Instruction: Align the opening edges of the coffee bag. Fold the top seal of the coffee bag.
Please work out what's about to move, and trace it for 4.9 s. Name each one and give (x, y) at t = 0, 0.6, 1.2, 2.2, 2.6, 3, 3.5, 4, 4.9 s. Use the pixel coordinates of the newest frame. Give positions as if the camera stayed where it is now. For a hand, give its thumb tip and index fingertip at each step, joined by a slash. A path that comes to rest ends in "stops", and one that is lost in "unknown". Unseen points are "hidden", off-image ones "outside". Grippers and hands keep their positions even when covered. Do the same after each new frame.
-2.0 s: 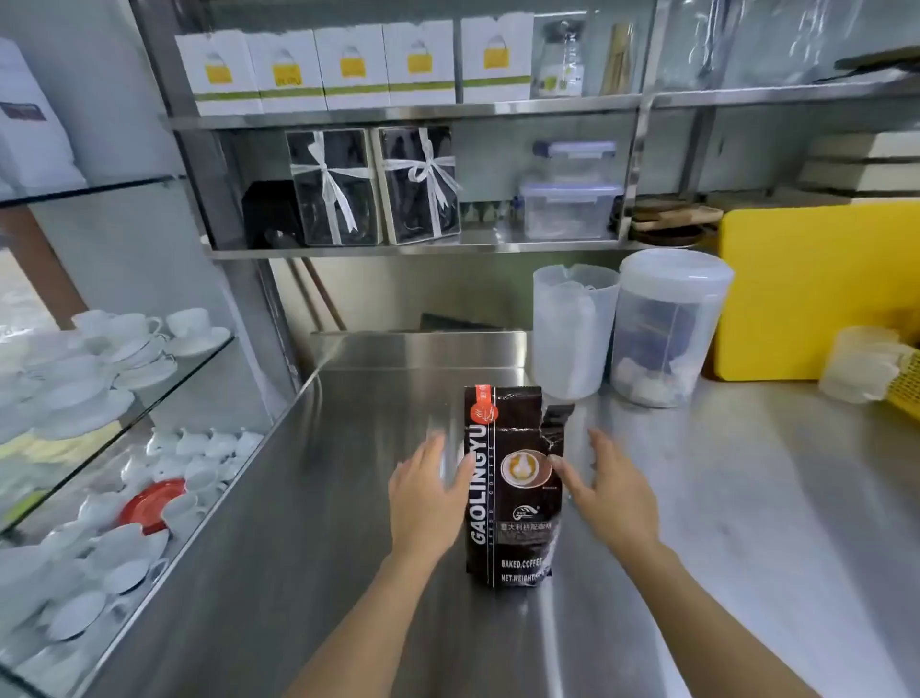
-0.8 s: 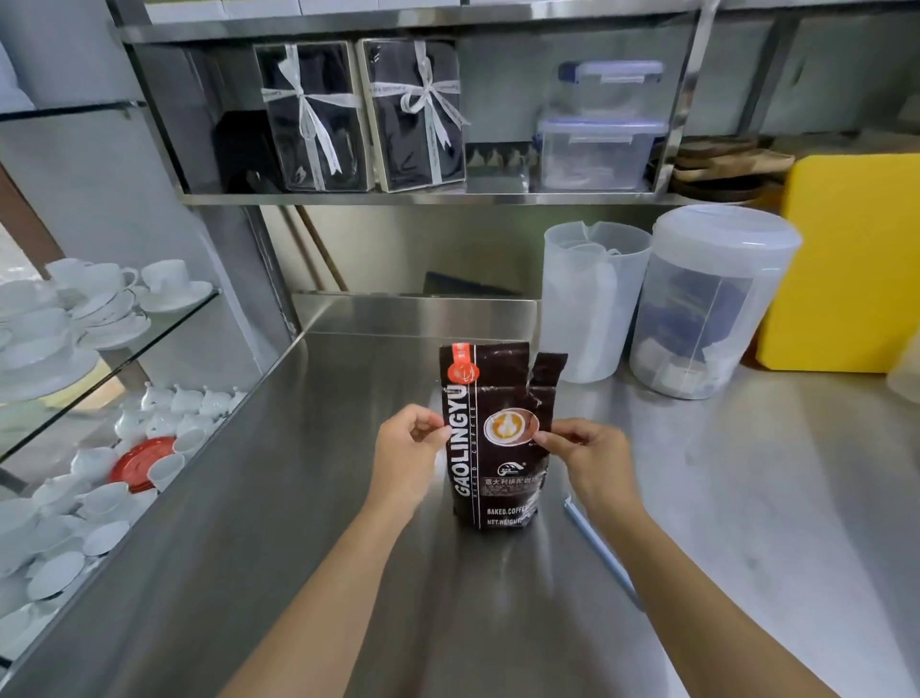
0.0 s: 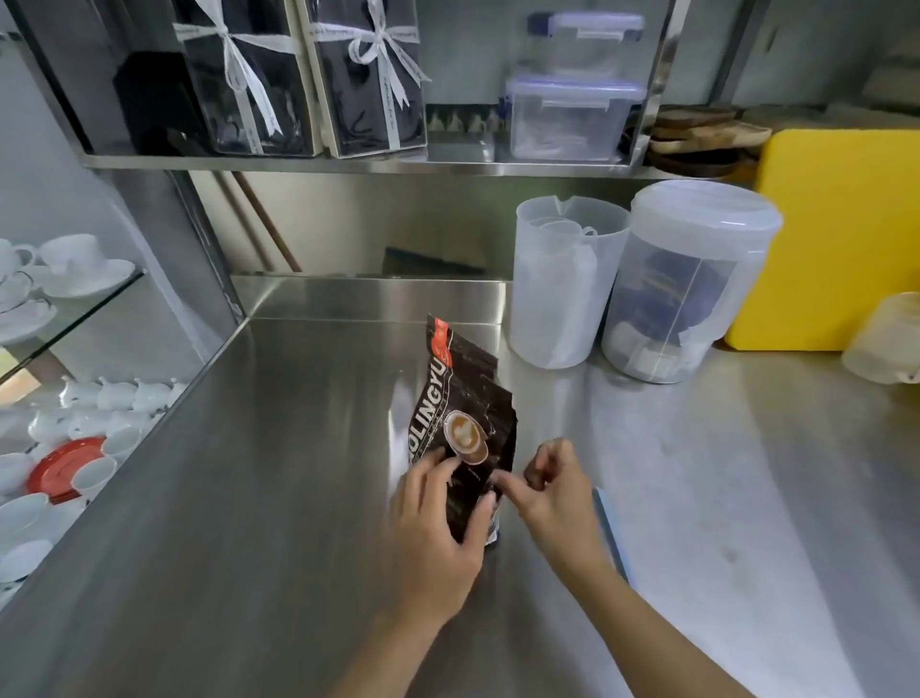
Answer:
dark brown coffee bag: (463, 432) (435, 438) (426, 440) (424, 438) (433, 430) (424, 440) (447, 454) (476, 462) (464, 495)
left hand: (485, 487)/(460, 454) (442, 502)/(426, 476) (421, 491)/(419, 509) (411, 486)/(405, 520) (437, 492)/(411, 507) (428, 486)/(419, 515) (398, 427)/(392, 379) (434, 421)/(428, 431) (440, 424)/(421, 448)
right hand: (491, 472)/(529, 469) (461, 491)/(468, 494) (441, 494)/(458, 480) (446, 501)/(460, 484) (452, 482)/(479, 486) (458, 470)/(478, 483) (499, 447)/(493, 453) (538, 439)/(522, 410) (531, 416)/(509, 416)

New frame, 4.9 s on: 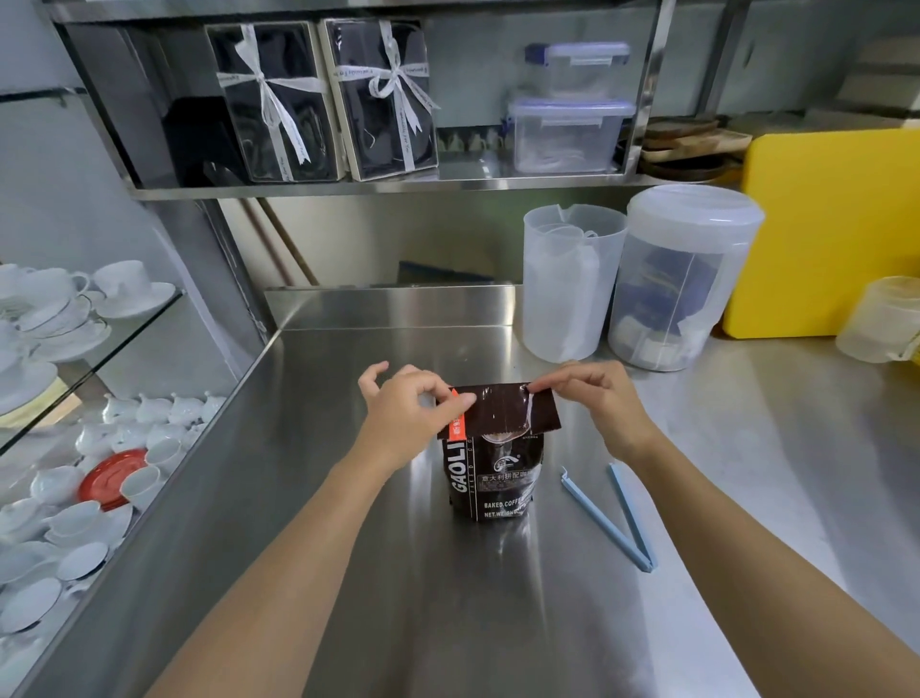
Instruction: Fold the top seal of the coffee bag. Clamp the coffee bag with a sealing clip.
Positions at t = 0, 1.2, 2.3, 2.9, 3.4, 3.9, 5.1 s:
light blue sealing clip: (618, 521) (618, 521) (618, 521) (618, 521) (613, 516) (615, 423) (616, 372)
left hand: (471, 397)/(456, 417) (494, 378)/(493, 383) (518, 375)/(520, 377) (531, 372)/(541, 367) (532, 368)/(540, 363) (534, 368)/(541, 360) (530, 358)/(536, 349)
right hand: (548, 388)/(530, 386) (537, 388)/(536, 389) (552, 386)/(554, 373) (540, 385)/(545, 365) (616, 544)/(623, 525) (632, 455)/(638, 452) (617, 403)/(629, 393)

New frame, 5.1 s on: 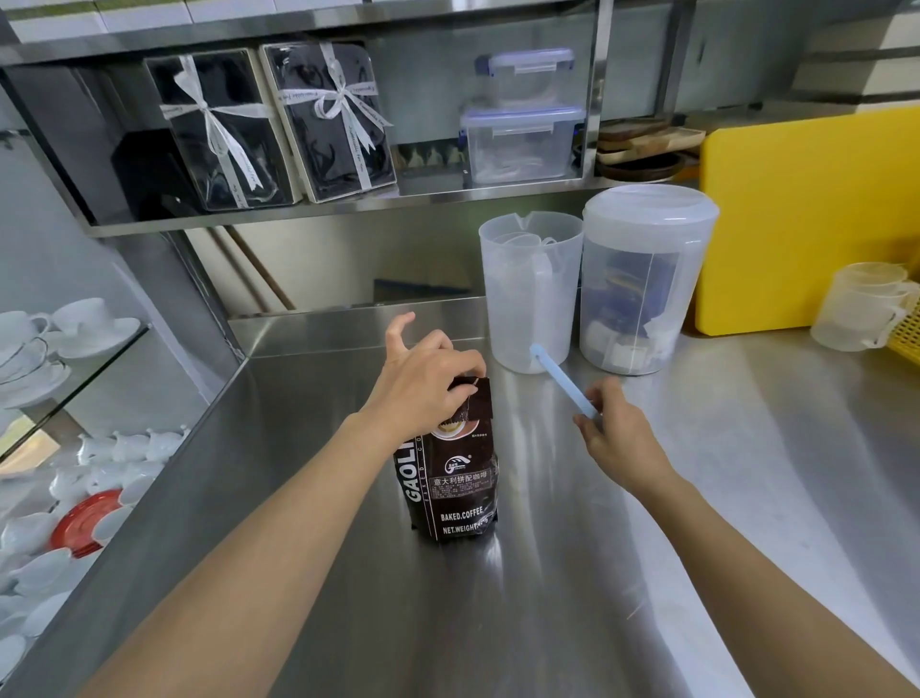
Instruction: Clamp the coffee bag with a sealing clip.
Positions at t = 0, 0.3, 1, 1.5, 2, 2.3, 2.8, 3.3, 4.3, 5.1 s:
light blue sealing clip: (566, 384) (560, 396) (490, 401) (461, 399) (379, 399) (458, 410) (421, 420) (422, 413) (417, 404) (408, 408)
left hand: (475, 376)/(481, 366) (474, 373)/(481, 364) (471, 374)/(477, 368) (478, 379)/(475, 378) (478, 380)/(477, 384) (462, 385)/(457, 368) (414, 383)/(411, 397) (411, 409)/(402, 394) (409, 402)/(399, 391) (383, 412)/(382, 409)
right hand: (575, 415)/(586, 404) (579, 429)/(579, 420) (514, 420)/(500, 370) (457, 416)/(469, 399) (467, 421)/(473, 407) (467, 420)/(462, 403) (445, 424)/(435, 403) (452, 417)/(444, 402) (453, 388)/(454, 383) (431, 401)/(434, 387)

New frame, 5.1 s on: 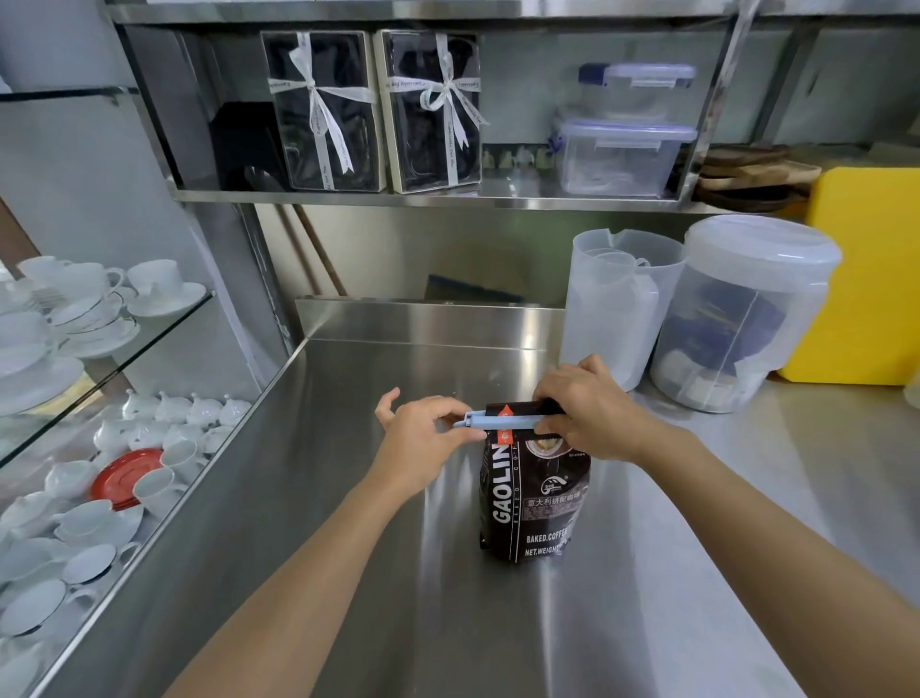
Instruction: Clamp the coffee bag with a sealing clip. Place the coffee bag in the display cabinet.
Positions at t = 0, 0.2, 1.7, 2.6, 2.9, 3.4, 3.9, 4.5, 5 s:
dark brown coffee bag: (533, 486) (533, 485) (536, 484) (535, 483) (532, 475) (537, 476) (526, 482) (520, 472) (336, 398)
light blue sealing clip: (517, 422) (519, 417) (493, 412) (484, 410) (515, 408) (532, 411) (523, 415) (516, 401) (299, 287)
left hand: (486, 422)/(483, 417) (490, 423)/(489, 416) (473, 417)/(462, 436) (456, 444)/(467, 448) (450, 409)/(461, 425) (498, 436)/(483, 430) (500, 481)/(487, 468) (493, 526)/(483, 469) (321, 497)/(255, 436)
right hand: (533, 416)/(536, 402) (539, 412)/(532, 397) (487, 410)/(494, 400) (482, 409)/(493, 401) (497, 421)/(490, 336) (579, 427)/(582, 416) (574, 466)/(594, 443) (527, 512)/(560, 484) (365, 467)/(397, 406)

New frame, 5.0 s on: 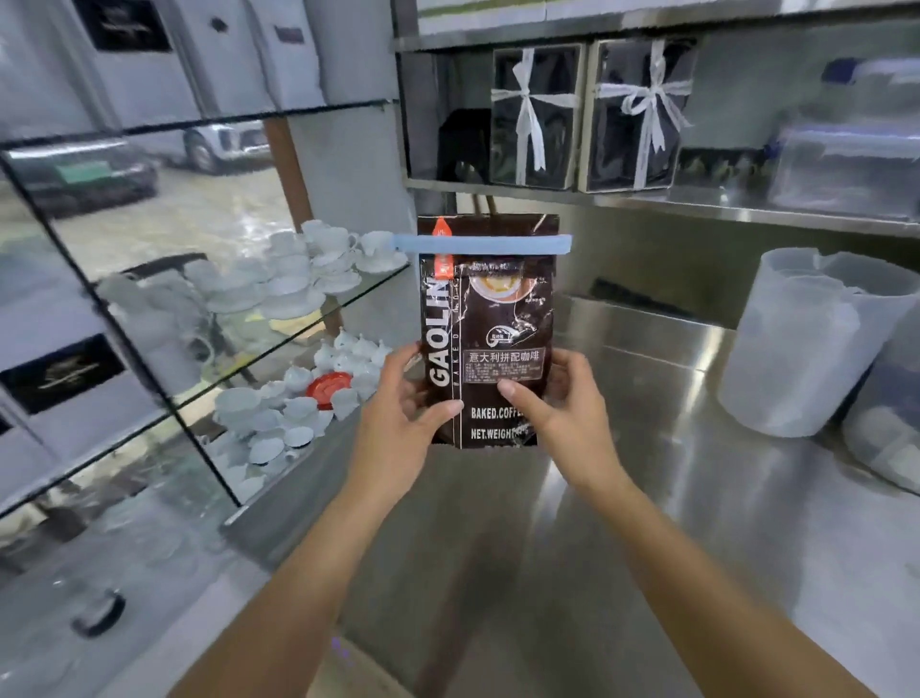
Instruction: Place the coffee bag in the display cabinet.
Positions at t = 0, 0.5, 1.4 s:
dark brown coffee bag: (487, 331) outside hidden
right hand: (496, 385)/(530, 354) outside unknown

